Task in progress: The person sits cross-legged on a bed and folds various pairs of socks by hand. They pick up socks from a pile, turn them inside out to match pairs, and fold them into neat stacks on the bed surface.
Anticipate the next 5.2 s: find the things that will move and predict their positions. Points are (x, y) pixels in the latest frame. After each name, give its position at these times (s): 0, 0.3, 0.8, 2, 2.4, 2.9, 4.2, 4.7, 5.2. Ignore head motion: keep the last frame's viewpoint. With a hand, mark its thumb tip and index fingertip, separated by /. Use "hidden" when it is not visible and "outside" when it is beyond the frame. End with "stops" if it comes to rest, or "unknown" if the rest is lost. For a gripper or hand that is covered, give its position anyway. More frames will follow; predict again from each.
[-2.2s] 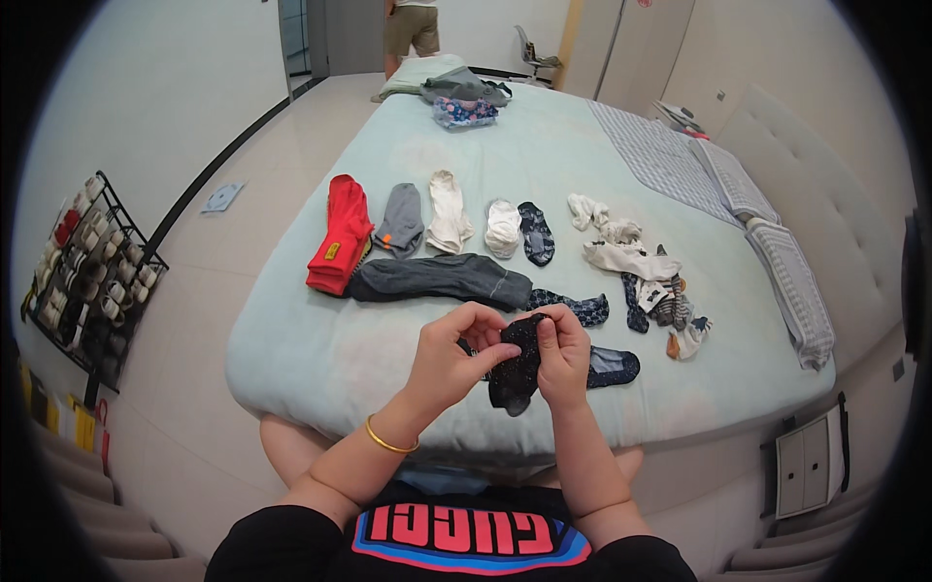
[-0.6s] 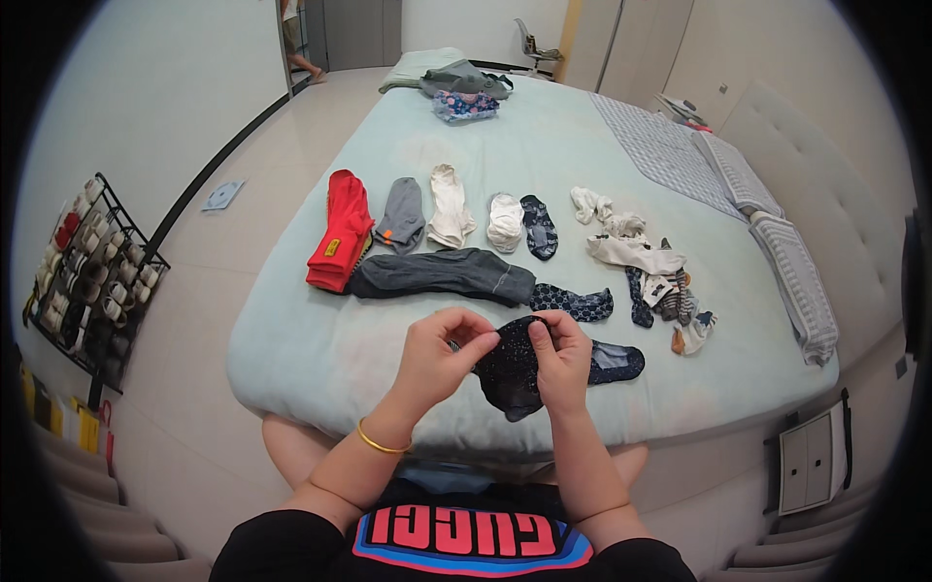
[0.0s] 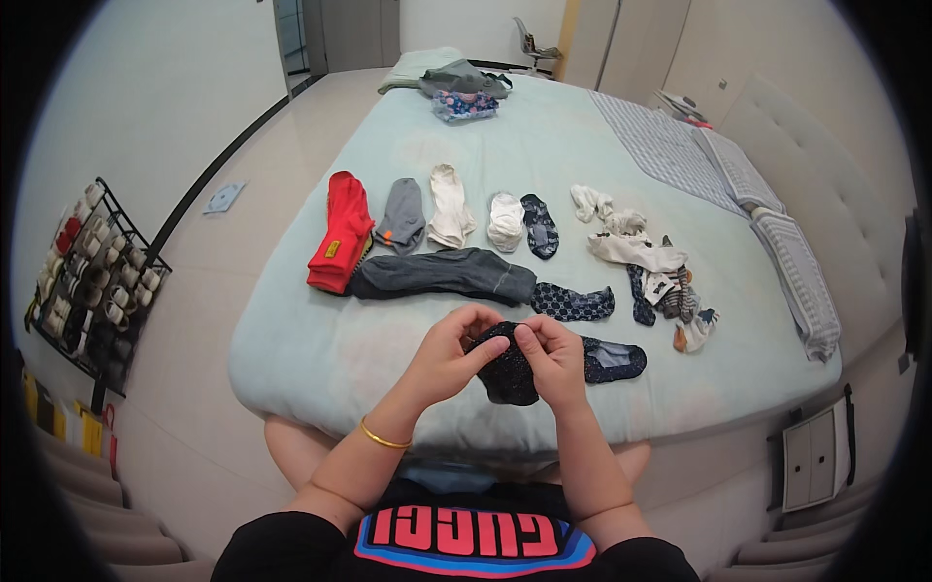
dark speckled no-show sock: (508, 367) (479, 342) (448, 373) (600, 359) (591, 366) (597, 361) stops
navy lattice-patterned sock: (641, 295) (641, 295) (641, 295) (641, 295) (641, 295) (641, 295) (542, 326) (507, 338) (496, 354)
left hand: (498, 334)/(496, 325) (475, 283)/(477, 286) (392, 327)/(403, 331) (575, 355)/(564, 332) (591, 384)/(598, 348) (592, 379)/(593, 339) (476, 315)/(494, 316) (457, 301)/(475, 306) (445, 332)/(454, 336)
right hand: (521, 330)/(515, 331) (490, 374)/(489, 354) (505, 383)/(504, 369) (645, 348)/(651, 342) (597, 360)/(610, 332) (614, 345)/(621, 328) (603, 325)/(608, 305) (570, 337)/(560, 326) (568, 337)/(565, 334)

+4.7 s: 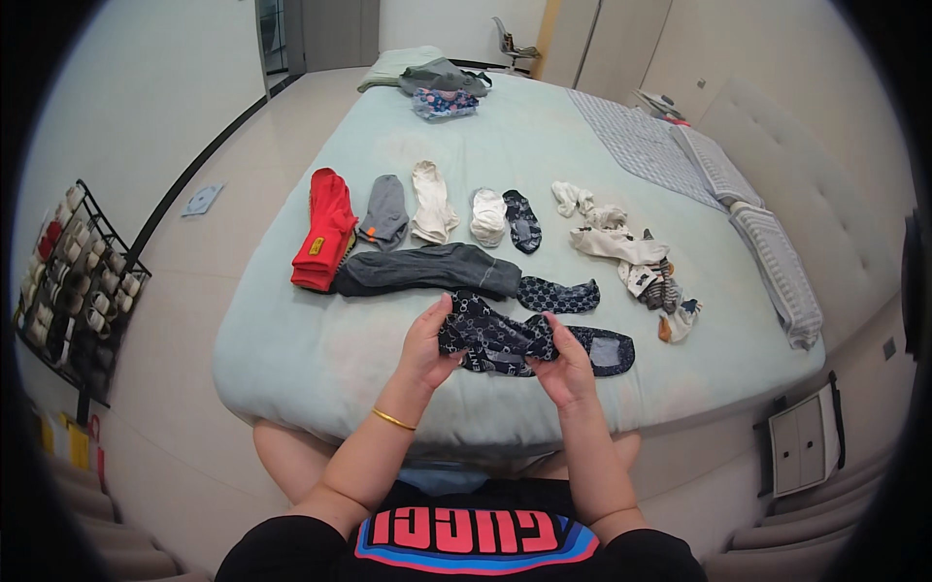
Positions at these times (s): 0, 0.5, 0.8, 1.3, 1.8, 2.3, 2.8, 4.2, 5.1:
navy lattice-patterned sock: (495, 332) (484, 348) (483, 352) (494, 360) (500, 346) (474, 370) (459, 376) (439, 372) (439, 365)
left hand: (445, 294)/(464, 300) (434, 326)/(442, 330) (432, 345)/(428, 352) (480, 352)/(478, 333) (483, 314)/(481, 304) (432, 351)/(433, 346) (441, 372)/(441, 346) (432, 371)/(412, 351) (426, 374)/(433, 362)
right hand: (558, 328)/(548, 317) (556, 329)/(553, 326) (542, 326)/(538, 328) (514, 365)/(524, 343) (499, 374)/(503, 357) (513, 388)/(518, 373) (476, 363)/(467, 369) (459, 352)/(438, 349) (469, 341)/(440, 341)

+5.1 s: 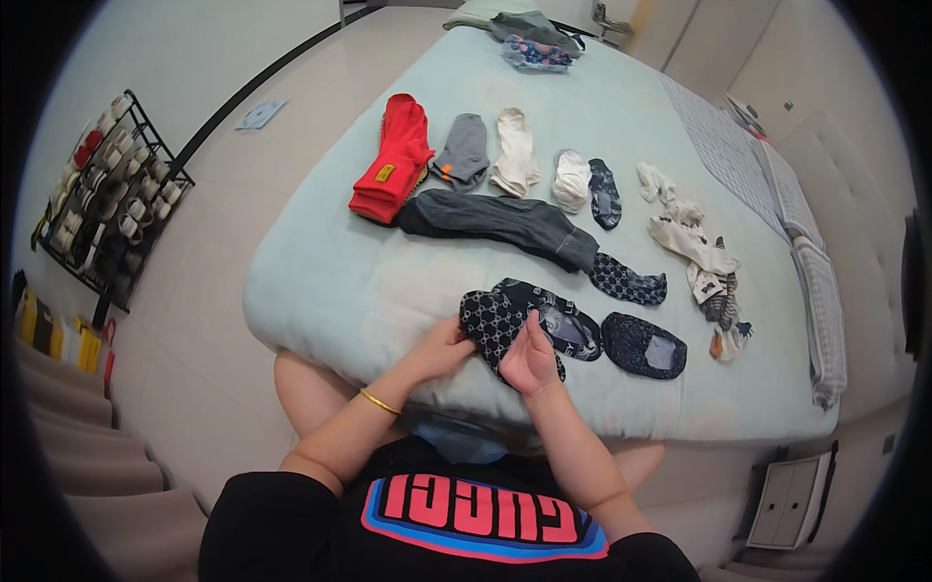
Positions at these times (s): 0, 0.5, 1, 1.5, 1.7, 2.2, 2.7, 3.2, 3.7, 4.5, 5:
navy lattice-patterned sock: (494, 327) (509, 345) (573, 334) (645, 285) (657, 289) (633, 285) (639, 281) stops
black Bentley logo sock: (603, 194) (603, 194) (603, 194) (603, 194) (603, 194) (603, 194) (603, 194) (603, 194) (605, 197) (595, 216) (566, 275)
left hand: (478, 334)/(488, 322) (464, 295)/(459, 299) (515, 292)/(509, 295) (608, 268)/(599, 256) (620, 295)/(622, 268) unknown
right hand: (534, 309)/(503, 302) (570, 361)/(568, 364) (613, 340)/(618, 339) (664, 281)/(667, 286) (659, 285)/(669, 278) (619, 298)/(640, 275) (627, 297)/(647, 275) (619, 262)/(620, 262) (613, 224)/(615, 232) (653, 203)/(646, 193) (626, 275)/(620, 276)

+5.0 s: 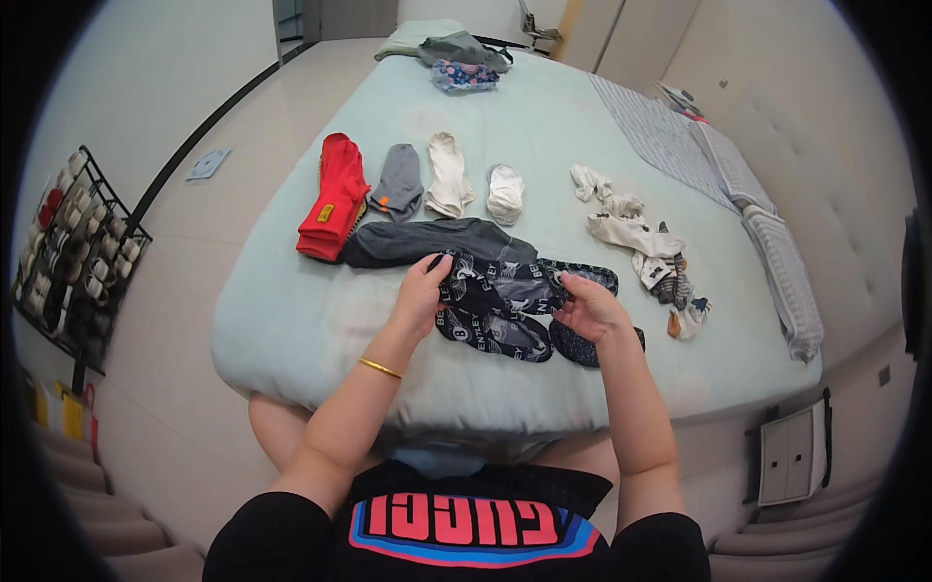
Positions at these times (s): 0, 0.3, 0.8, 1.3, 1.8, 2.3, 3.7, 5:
black Bentley logo sock: (501, 284) (502, 293) (495, 326) (490, 327) (483, 326) (486, 328) (583, 280) (506, 317)
left hand: (449, 254)/(459, 258) (451, 260)/(458, 266) (453, 289)/(441, 289) (488, 344)/(489, 305) (451, 302)/(439, 286) (442, 303)/(433, 312) (574, 288)/(578, 259) (468, 315)/(468, 271)
right hand: (563, 274)/(558, 276) (564, 291)/(565, 293) (542, 328)/(554, 340) (497, 353)/(519, 312) (522, 330)/(536, 306) (522, 333)/(534, 327) (598, 268)/(606, 251) (552, 323)/(560, 309)

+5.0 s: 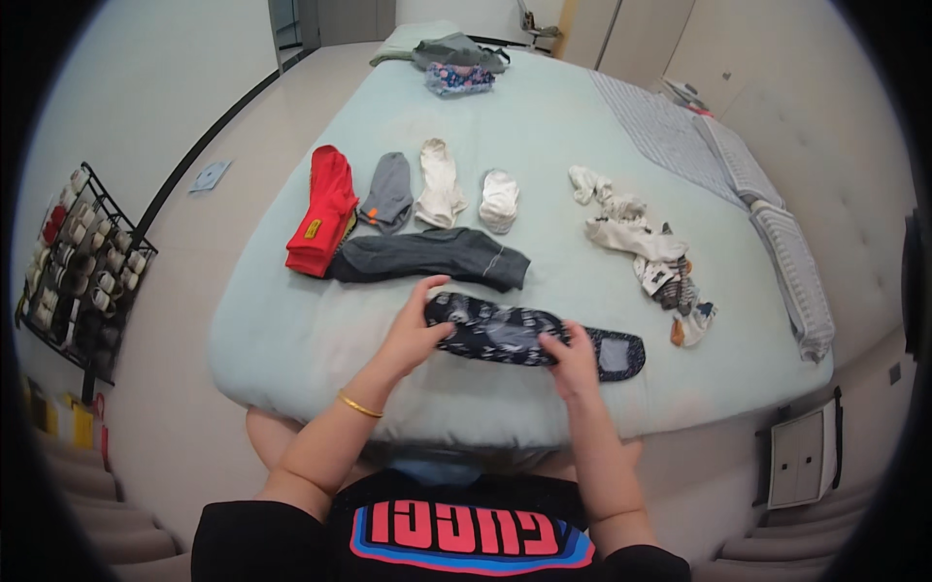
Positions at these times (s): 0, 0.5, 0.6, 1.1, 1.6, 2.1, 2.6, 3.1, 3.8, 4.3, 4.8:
dark speckled no-show sock: (612, 354) (612, 354) (612, 354) (612, 354) (612, 354) (612, 354) (612, 354) (612, 354) (579, 348) (449, 353) (440, 352)
black Bentley logo sock: (495, 330) (450, 355) (447, 356) (443, 360) (445, 362) (451, 355) (451, 353) (447, 353) (436, 353) hidden hidden
left hand: (454, 330)/(454, 284) (410, 338)/(404, 319) (411, 344)/(405, 325) (411, 357)/(401, 346) (413, 362)/(412, 340) (403, 338)/(395, 331) (446, 360)/(443, 320) (442, 377)/(415, 321) (553, 326)/(539, 321) (398, 331)/(390, 321) (442, 351)/(438, 316)
right hand: (545, 335)/(554, 319) (497, 372)/(502, 357) (490, 379)/(498, 359) (493, 382)/(487, 371) (499, 389)/(484, 377) (500, 342)/(511, 347) (466, 360)/(475, 321) (536, 359)/(546, 327) (616, 333)/(613, 339) (503, 335)/(513, 334) (442, 356)/(453, 317)

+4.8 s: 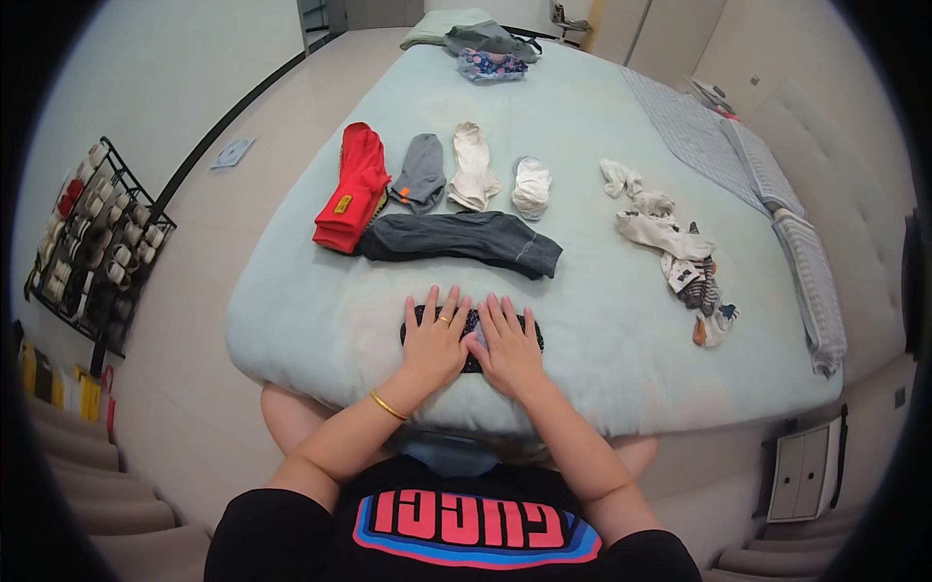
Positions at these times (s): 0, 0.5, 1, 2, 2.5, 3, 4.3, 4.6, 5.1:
dark speckled no-show sock: (472, 335) (467, 341) (475, 355) (572, 209) (570, 218) (576, 204) stops
white sock with black motif: (664, 236) (664, 236) (664, 236) (664, 236) (664, 236) (664, 236) (614, 294) (599, 337) (574, 347)
left hand: (470, 335)/(470, 299) (442, 337)/(429, 299) (432, 342)/(426, 327) (574, 178)/(570, 161) (582, 219)/(578, 193) (575, 299)/(583, 255) (586, 324)/(574, 288) (552, 324)/(555, 315) (561, 337)/(565, 328)
right hand: (471, 340)/(485, 302) (490, 341)/(509, 308) (526, 351)/(522, 349) (586, 231)/(603, 229) (553, 242)/(576, 227) (572, 284)/(592, 260) (665, 291)/(664, 268) (646, 323)/(664, 291) (614, 342)/(638, 327)

